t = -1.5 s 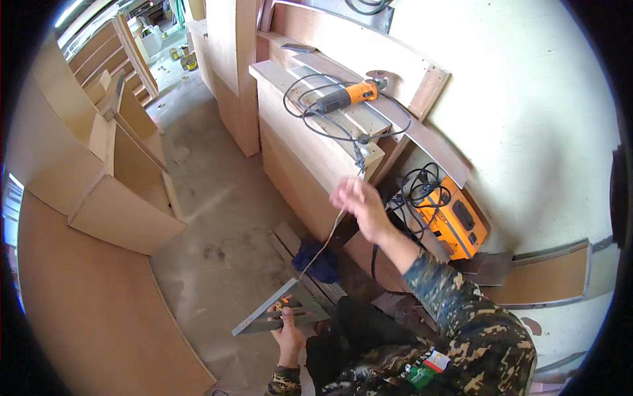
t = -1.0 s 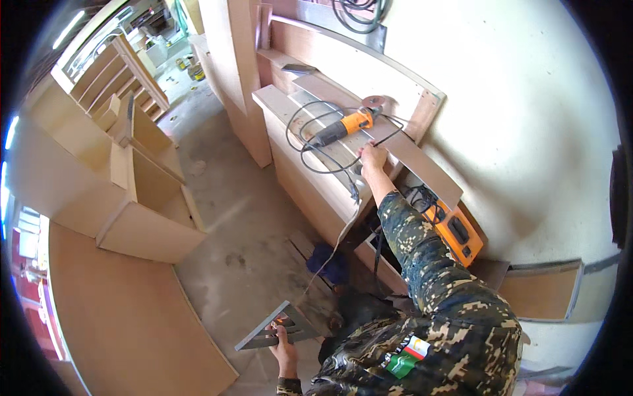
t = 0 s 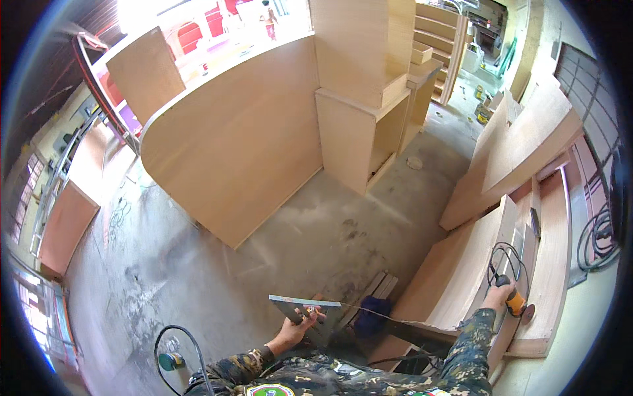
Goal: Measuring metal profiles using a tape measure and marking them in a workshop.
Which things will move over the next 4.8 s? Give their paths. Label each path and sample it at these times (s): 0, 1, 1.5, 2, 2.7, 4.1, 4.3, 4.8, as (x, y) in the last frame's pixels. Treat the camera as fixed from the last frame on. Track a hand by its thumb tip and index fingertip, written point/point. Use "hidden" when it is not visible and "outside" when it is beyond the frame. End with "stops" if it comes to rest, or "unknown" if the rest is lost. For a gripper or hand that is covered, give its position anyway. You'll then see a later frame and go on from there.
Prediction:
metal triangular speed square: (307, 312) (216, 338) (189, 388) outside (233, 388) outside outside outside
orange and black angle grinder: (512, 299) (289, 233) (181, 281) (152, 311) (142, 361) hidden hidden hidden
left hand: (314, 315)/(318, 310) (219, 336)/(219, 334) (187, 384)/(192, 383) outside (233, 395)/(241, 387) outside outside outside
right hand: (511, 282)/(504, 289) (303, 252)/(300, 250) (194, 284)/(199, 284) (156, 308)/(162, 308) (139, 354)/(140, 351) (184, 315)/(185, 314) (199, 316)/(196, 315) (221, 315)/(219, 315)

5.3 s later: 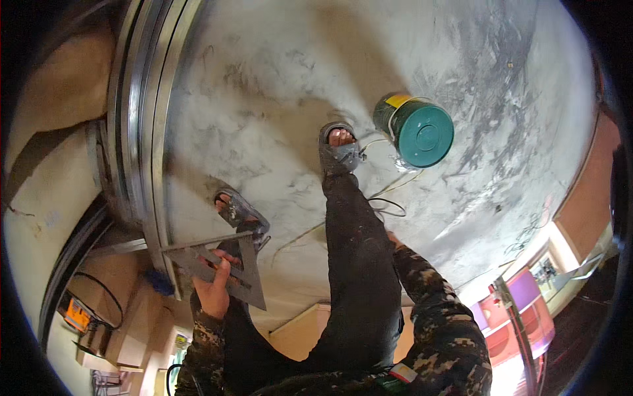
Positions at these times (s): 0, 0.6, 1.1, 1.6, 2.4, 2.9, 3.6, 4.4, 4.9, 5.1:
metal triangular speed square: (225, 264) (230, 264) (216, 267) (198, 278) (177, 287) (184, 342) (229, 360) (273, 199) (257, 206) (257, 206)
paint can with green lid: (415, 130) (414, 124) (359, 88) (299, 165) (352, 244) (331, 241) (331, 241) (331, 241) hidden hidden
long silver metal profile: (165, 99) (165, 99) (165, 99) (165, 99) (165, 99) (165, 99) (165, 99) (165, 99) (165, 99) (169, 134)
tape measure with yellow blade: hidden hidden hidden (197, 283) (176, 297) (207, 311) (213, 321) (224, 305) hidden hidden
left hand: (224, 263)/(220, 254) (227, 262)/(223, 256) (211, 265)/(210, 259) (193, 274)/(193, 269) (168, 295)/(166, 285) (192, 311)/(184, 297) (209, 328)/(200, 313) (237, 306)/(216, 298) (263, 314)/(240, 302) (257, 305)/(228, 290)
right hand: (368, 236)/(371, 235) (428, 110)/(434, 100) (347, 66)/(362, 51) (290, 176)/(282, 150) (342, 247)/(343, 237) (170, 259)/(167, 248) (203, 306)/(187, 296) (272, 155)/(274, 154) (191, 101)/(168, 91) (193, 93)/(168, 81)

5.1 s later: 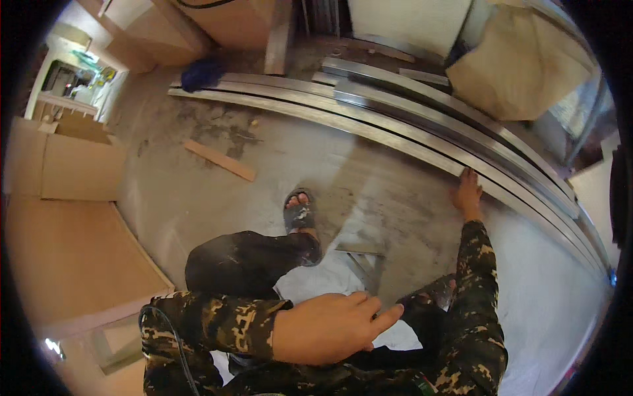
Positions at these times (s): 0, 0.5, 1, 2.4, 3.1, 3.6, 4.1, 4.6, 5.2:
long silver metal profile: (401, 143) (373, 148) (364, 159) (372, 153) stops
tape measure with yellow blade: hidden hidden hidden (353, 210) (461, 265) (433, 261) (435, 257) (437, 254) (422, 257)
left hand: (365, 344)/(397, 310) (364, 332)/(396, 296) (361, 335)/(391, 288) (357, 198)/(349, 191) (205, 148)/(212, 148) (259, 187)/(267, 173) (196, 274)/(219, 263) outside (309, 168)/(318, 168)
right hand: (453, 190)/(467, 168) (454, 191)/(470, 176) (479, 212)/(486, 199) (350, 228)/(360, 177) (463, 254)/(463, 238) (418, 271)/(421, 262) (426, 259)/(431, 253) (428, 259)/(436, 251) (416, 250)/(414, 247)

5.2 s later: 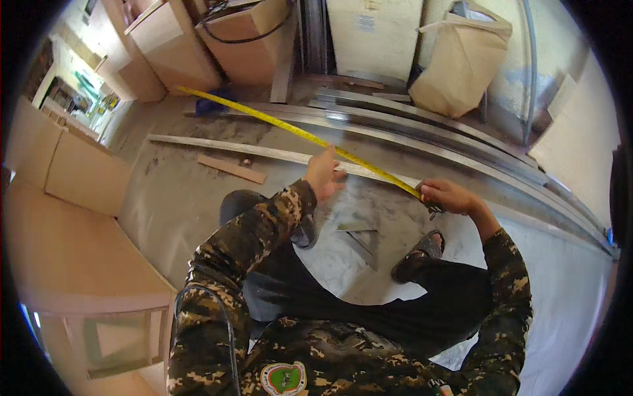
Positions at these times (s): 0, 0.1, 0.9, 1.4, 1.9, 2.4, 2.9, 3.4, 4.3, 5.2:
tape measure with yellow blade: (428, 200) (426, 199) (444, 214) (475, 226) (432, 216) (428, 217) (422, 215) (414, 220) (403, 225) (407, 229)
left hand: (333, 146)/(336, 153) (321, 135)/(332, 140) (234, 145)/(237, 144) (211, 144)/(213, 142) (229, 137)/(231, 134) (206, 131)/(209, 129) (207, 133)/(212, 132) (207, 139)/(211, 136) (210, 150)/(214, 148) (216, 147)/(219, 144)
right hand: (423, 191)/(420, 197) (422, 192)/(419, 197) (449, 215)/(448, 218) (480, 227)/(482, 230) (438, 218)/(440, 220) (437, 222)/(442, 227) (426, 219)/(430, 224) (417, 223)/(422, 229) (404, 226)/(406, 232) (408, 231)/(410, 236)

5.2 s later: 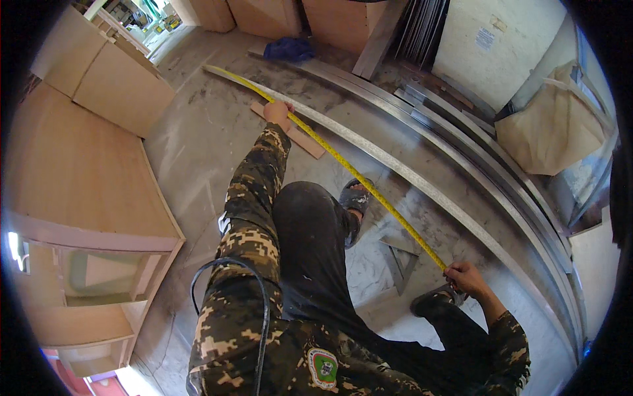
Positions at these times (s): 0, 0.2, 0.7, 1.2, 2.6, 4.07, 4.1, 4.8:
tape measure with yellow blade: (452, 274) (452, 275) (454, 276) (473, 264) (507, 265) (517, 259) (516, 259) (511, 265)
left hand: (282, 104)/(286, 102) (283, 103)/(287, 101) (286, 106)/(291, 105) (320, 117)/(317, 118) (452, 206)/(450, 200) (353, 235)/(354, 222) (356, 237)/(357, 224) (339, 276)/(339, 275)
right hand: (448, 272)/(448, 278) (448, 273)/(447, 278) (451, 273)/(450, 279) (467, 270)/(472, 269) (502, 262)/(508, 259) (515, 258)/(518, 260) (514, 259)/(517, 261) (509, 264)/(512, 267)

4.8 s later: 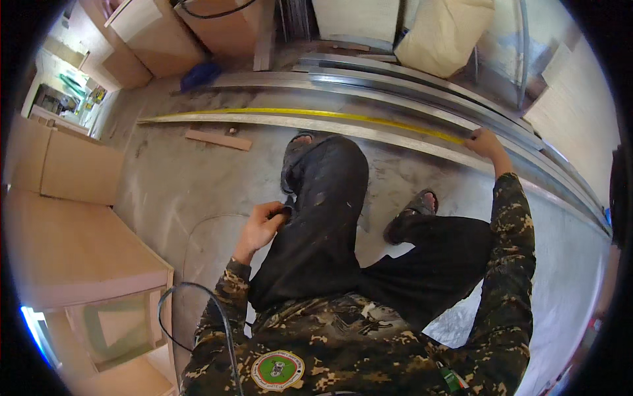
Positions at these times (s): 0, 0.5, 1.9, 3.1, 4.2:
left hand: (283, 214)/(284, 215) (263, 218)/(268, 225) (242, 202)/(248, 194) (238, 207)/(243, 198) (258, 211)/(254, 202)
right hand: (468, 142)/(475, 145) (467, 142)/(473, 141) (475, 137)/(482, 135) (459, 152)/(464, 152) (456, 148)/(462, 150)

